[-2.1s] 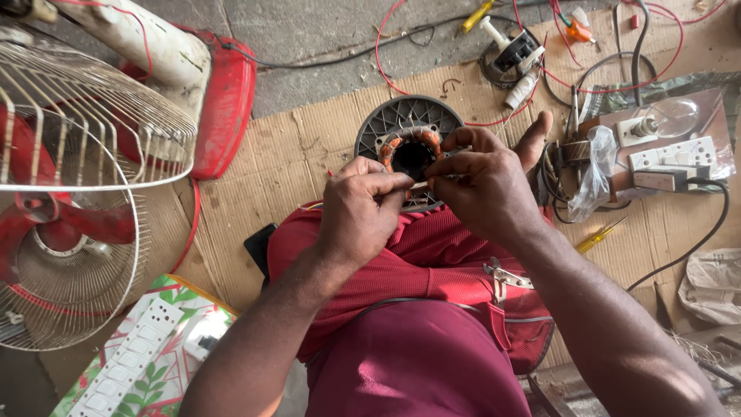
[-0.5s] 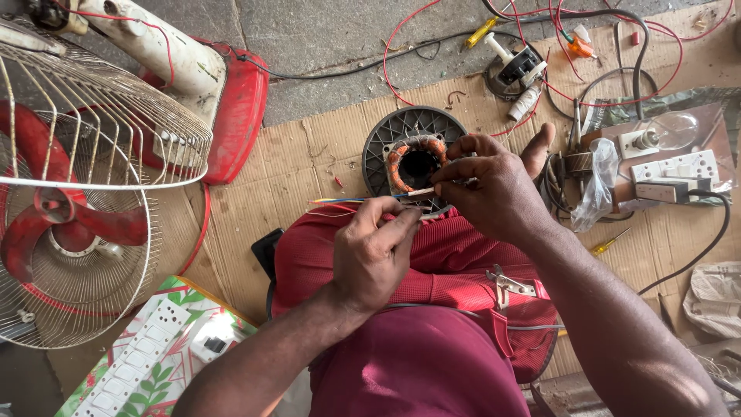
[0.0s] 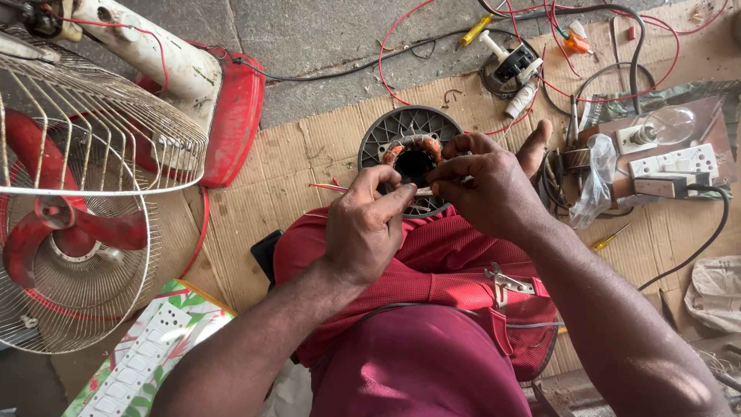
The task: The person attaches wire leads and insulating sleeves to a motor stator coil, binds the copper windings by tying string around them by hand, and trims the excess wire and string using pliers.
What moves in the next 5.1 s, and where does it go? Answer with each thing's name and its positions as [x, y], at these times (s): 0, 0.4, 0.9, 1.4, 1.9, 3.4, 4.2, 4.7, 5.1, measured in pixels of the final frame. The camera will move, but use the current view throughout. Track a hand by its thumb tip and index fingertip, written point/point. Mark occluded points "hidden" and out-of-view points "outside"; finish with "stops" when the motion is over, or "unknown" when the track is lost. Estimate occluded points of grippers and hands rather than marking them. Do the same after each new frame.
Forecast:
left hand: [404, 196]/[410, 185] [411, 193]/[416, 187] [410, 194]/[415, 188] [410, 194]/[412, 191] [409, 195]/[414, 191] [400, 192]/[406, 179] [386, 228]/[383, 220] [397, 216]/[389, 206] [401, 205]/[376, 192]

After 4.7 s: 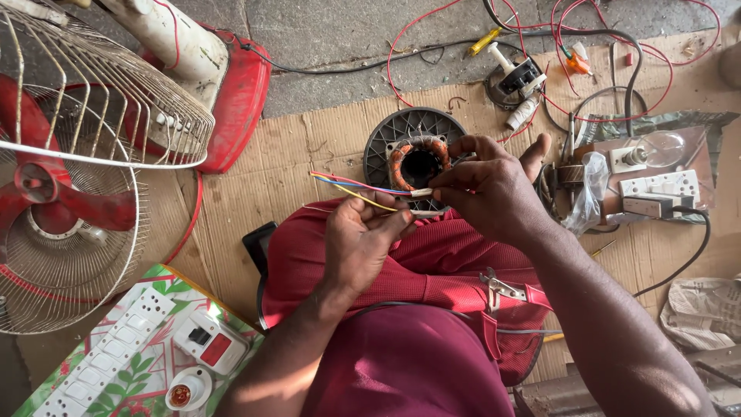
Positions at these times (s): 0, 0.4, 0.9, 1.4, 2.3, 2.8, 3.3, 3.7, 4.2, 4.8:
left hand: [405, 212]/[397, 202] [410, 201]/[385, 187] [411, 197]/[391, 188] [411, 195]/[388, 187] [414, 235]/[409, 227] [422, 197]/[426, 191] [421, 199]/[422, 199] [423, 200]/[425, 194] [426, 201]/[427, 198] [422, 205]/[422, 200]
right hand: [439, 195]/[437, 185] [439, 194]/[436, 184] [437, 195]/[436, 182] [441, 209]/[436, 183] [442, 203]/[438, 190] [440, 202]/[436, 187] [436, 194]/[438, 183] [437, 193]/[436, 181] [456, 198]/[445, 182] [440, 206]/[434, 185]

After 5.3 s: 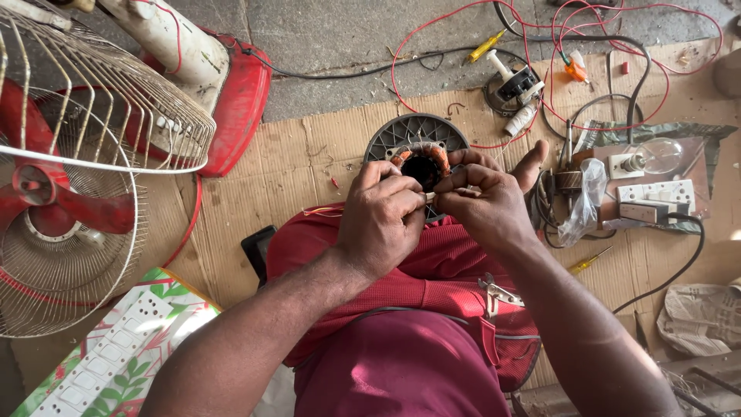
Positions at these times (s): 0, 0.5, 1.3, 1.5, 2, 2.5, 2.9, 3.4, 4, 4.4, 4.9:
left hand: [418, 206]/[421, 206] [419, 204]/[419, 204] [416, 206]/[418, 205] [414, 206]/[417, 205] [416, 205]/[422, 202] [379, 206]/[383, 196] [358, 202]/[365, 196] [408, 202]/[422, 192] [414, 197]/[418, 192] [419, 199]/[419, 194] [410, 193]/[413, 196]
right hand: [439, 198]/[438, 190] [434, 200]/[435, 188] [435, 206]/[430, 193] [435, 207]/[429, 193] [436, 206]/[428, 199] [434, 208]/[425, 203] [435, 210]/[429, 206] [436, 204]/[431, 200] [434, 201]/[428, 194] [437, 202]/[431, 185] [437, 245]/[434, 242]

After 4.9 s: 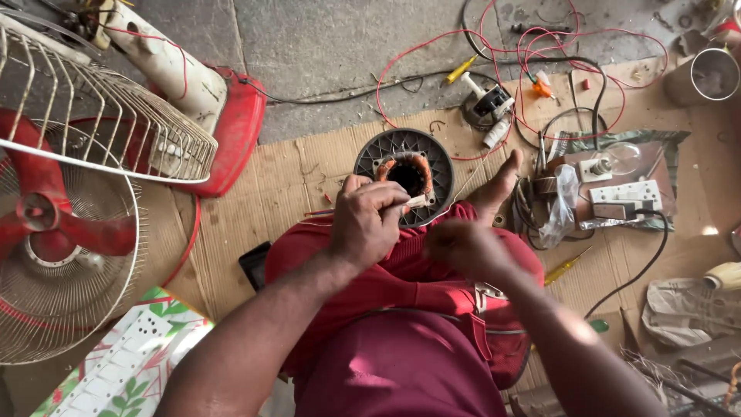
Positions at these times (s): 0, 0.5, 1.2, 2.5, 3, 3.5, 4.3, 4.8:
copper-wound motor stator with wire leads: [404, 182] [409, 182] [410, 182] [402, 187] [413, 175] [408, 177] [418, 164] [423, 158]
small spool of white string: [497, 133] [497, 133] [497, 133] [497, 133] [505, 144] [494, 153] stops
length of white string: [465, 185] [469, 190] [552, 211] [514, 225] [522, 249] [510, 250] [501, 253] [456, 230]
left hand: [402, 203]/[404, 205] [408, 206]/[409, 204] [409, 208]/[410, 206] [402, 214]/[404, 209] [409, 203]/[413, 198] [405, 204]/[410, 200] [420, 176]/[426, 174] [423, 168]/[426, 165]
right hand: [432, 253]/[429, 250] [407, 253]/[396, 243] [568, 304]/[556, 279] [504, 277]/[504, 273] [566, 324]/[566, 322] [562, 328]/[562, 327] [524, 302]/[523, 302] [447, 209]/[445, 205]

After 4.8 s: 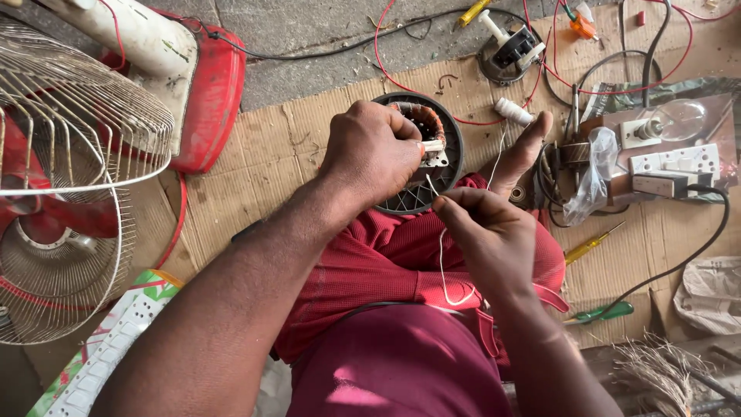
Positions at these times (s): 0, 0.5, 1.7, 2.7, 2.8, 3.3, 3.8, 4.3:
copper-wound motor stator with wire leads: [415, 136] [413, 135] [401, 154] [399, 143] [397, 142] [395, 159] [388, 151] [388, 153]
length of white string: [442, 249] [440, 248] [487, 202] [481, 191] [478, 183] [413, 205] [406, 207] [418, 210]
left hand: [415, 149]/[419, 144] [414, 148]/[418, 142] [401, 185]/[402, 174] [401, 185]/[403, 168] [400, 185]/[401, 168] [397, 201]/[397, 184] [394, 185]/[394, 171] [401, 194]/[399, 186]
right hand: [442, 201]/[441, 194] [427, 186]/[429, 181] [418, 196]/[424, 189] [423, 201]/[425, 187] [419, 204]/[423, 190] [428, 185]/[413, 160] [406, 170]/[392, 162] [445, 235]/[435, 237]

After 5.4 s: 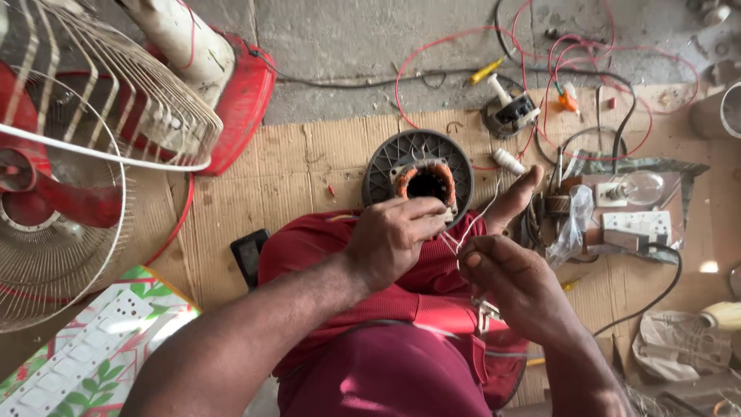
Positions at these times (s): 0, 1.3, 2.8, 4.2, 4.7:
copper-wound motor stator with wire leads: [424, 189] [426, 190] [426, 173] hidden hidden
length of white string: [459, 243] [455, 215] [407, 187] hidden hidden
left hand: [426, 223]/[445, 222] [431, 195]/[435, 182] [390, 119]/[386, 95] [410, 174]/[413, 168] [408, 169]/[412, 170]
right hand: [475, 263]/[464, 261] [488, 248]/[474, 244] [449, 212]/[438, 213] [431, 179]/[420, 159] [413, 186]/[411, 181]

